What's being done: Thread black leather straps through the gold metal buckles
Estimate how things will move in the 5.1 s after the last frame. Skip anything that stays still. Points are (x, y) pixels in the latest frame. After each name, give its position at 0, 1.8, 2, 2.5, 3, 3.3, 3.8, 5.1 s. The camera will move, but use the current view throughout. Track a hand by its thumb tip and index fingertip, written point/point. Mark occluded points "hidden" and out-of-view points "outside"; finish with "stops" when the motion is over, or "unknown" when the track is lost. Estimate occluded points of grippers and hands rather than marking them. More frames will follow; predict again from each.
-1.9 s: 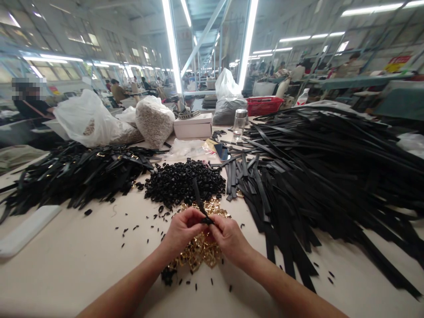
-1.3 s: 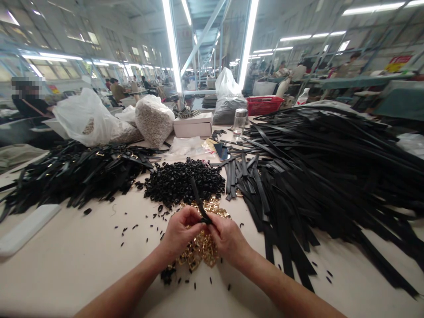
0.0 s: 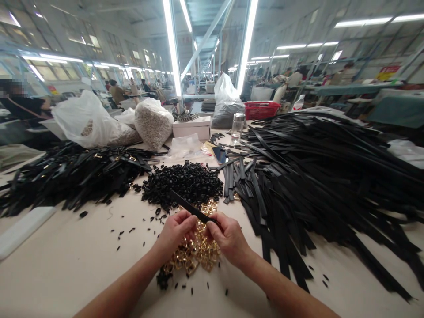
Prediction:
black leather strap with gold buckle: (195, 211) (190, 217) (190, 214) (189, 215) (188, 216) (188, 216) (186, 227) (174, 211)
left hand: (198, 217)/(195, 226) (201, 221)/(205, 215) (203, 221)/(207, 215) (199, 218)/(201, 217) (198, 217)/(198, 216) (201, 220)/(199, 218) (201, 227)/(200, 220) (183, 211)/(183, 208)

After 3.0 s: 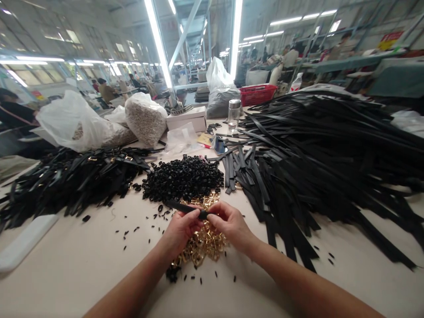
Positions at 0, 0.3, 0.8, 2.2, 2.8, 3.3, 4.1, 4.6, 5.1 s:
black leather strap with gold buckle: (189, 210) (190, 210) (189, 222) (175, 207) hidden hidden hidden hidden hidden
small black leather loop: (86, 218) (86, 218) (86, 218) (86, 218) (86, 218) (82, 215) (154, 198) hidden hidden
left hand: (200, 210)/(200, 209) (203, 214)/(201, 211) (204, 221)/(202, 213) (184, 206)/(184, 203) (94, 189)/(93, 193) (84, 218)/(83, 217) (154, 204)/(160, 203) (181, 203)/(185, 203) (182, 206)/(188, 205)

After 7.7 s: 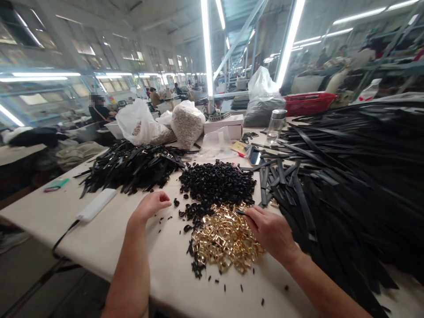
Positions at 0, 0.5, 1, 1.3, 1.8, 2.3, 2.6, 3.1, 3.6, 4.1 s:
black leather strap: (255, 217) (254, 222) (253, 229) (253, 229) (253, 229) (259, 231) (246, 229) (243, 234) (242, 235) (241, 218)
small black leather loop: hidden (192, 204) (216, 211) (226, 219) (224, 218) (230, 226) (230, 222) hidden hidden hidden
left hand: (170, 204)/(168, 204) (191, 208)/(191, 207) (217, 209)/(214, 205) (227, 218)/(225, 214) (223, 216)/(223, 212) (230, 225)/(229, 221) (230, 223)/(227, 218) (237, 232)/(231, 229) (231, 227)/(225, 225) (193, 229)/(200, 224)
right hand: (246, 213)/(246, 218) (243, 216)/(245, 223) (240, 222)/(238, 224) (239, 223)/(235, 223) (237, 224)/(235, 224) (237, 229)/(239, 235) (237, 224)/(232, 211) (236, 226)/(231, 208) (233, 231)/(235, 236) (242, 219)/(237, 218)

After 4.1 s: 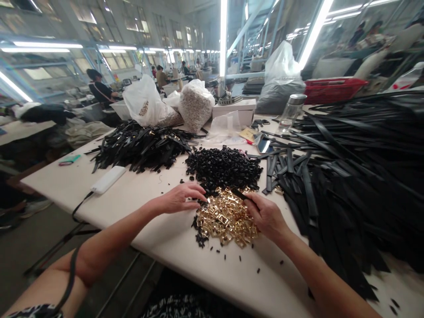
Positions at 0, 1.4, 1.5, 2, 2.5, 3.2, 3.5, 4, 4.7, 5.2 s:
black leather strap: (246, 200) (245, 203) (245, 203) (248, 201) (244, 207) (242, 214) (239, 210) (244, 211) (234, 200) (232, 202)
gold metal buckle: hidden (213, 193) (220, 191) (228, 188) (232, 193) (234, 205) (234, 207) (235, 206) (240, 205) (236, 208)
left hand: (200, 206)/(206, 202) (214, 196)/(209, 194) (221, 190)/(215, 190) (228, 188)/(225, 186) (232, 190)/(228, 190) (236, 201)/(233, 199) (241, 205)/(234, 202) (238, 201)/(232, 202) (242, 205)/(236, 202) (237, 207)/(232, 204)
right hand: (247, 200)/(242, 200) (244, 204)/(240, 205) (244, 204)/(240, 207) (246, 201)/(241, 203) (239, 206)/(232, 203) (234, 214)/(235, 219) (234, 213)/(240, 222) (238, 210)/(243, 219) (240, 207)/(242, 216) (237, 211)/(243, 221)

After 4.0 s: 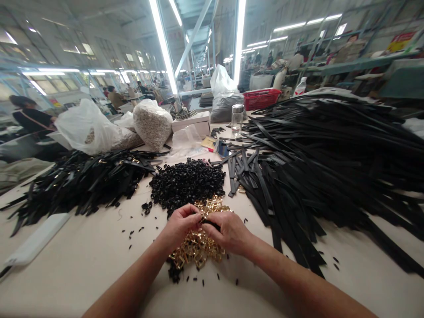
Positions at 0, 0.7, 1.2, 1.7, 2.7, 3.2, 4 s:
black leather strap: (211, 223) (200, 215) (197, 218) (200, 215) (205, 234) (202, 231) (207, 198)
left hand: (201, 215)/(197, 217) (206, 218)/(202, 217) (202, 223)/(197, 220) (202, 218)/(197, 216) (204, 235)/(205, 223) (201, 228)/(202, 229) (207, 222)/(206, 226)
right hand: (205, 225)/(211, 232) (207, 220)/(211, 229) (203, 226)/(211, 234) (206, 220)/(212, 231) (206, 230)/(212, 238) (209, 223)/(219, 227) (201, 221)/(197, 215)

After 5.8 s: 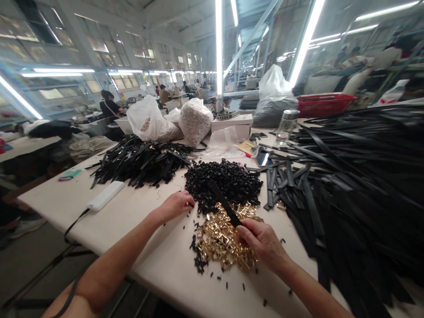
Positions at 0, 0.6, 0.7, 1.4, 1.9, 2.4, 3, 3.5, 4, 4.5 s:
black leather strap: (226, 206) (232, 200) (231, 201) (233, 202) (234, 202) (234, 202) (228, 208) (233, 211) (174, 150) hidden
small black leather loop: (193, 205) (224, 204) (229, 209) (239, 217) (237, 218) (240, 219) (238, 220) hidden hidden hidden
left hand: (191, 208)/(194, 209) (225, 205)/(225, 204) (231, 206)/(230, 207) (236, 217)/(235, 215) (235, 219)/(235, 215) (240, 223)/(237, 223) (237, 213)/(236, 214) (245, 217)/(245, 220) (157, 140)/(160, 145) (209, 187)/(208, 179)
right hand: (238, 226)/(241, 240) (241, 223)/(242, 236) (241, 222)/(242, 234) (242, 223)/(245, 233) (243, 225)/(245, 232) (239, 227)/(236, 228) (243, 226)/(238, 232) (242, 222)/(237, 224) unknown

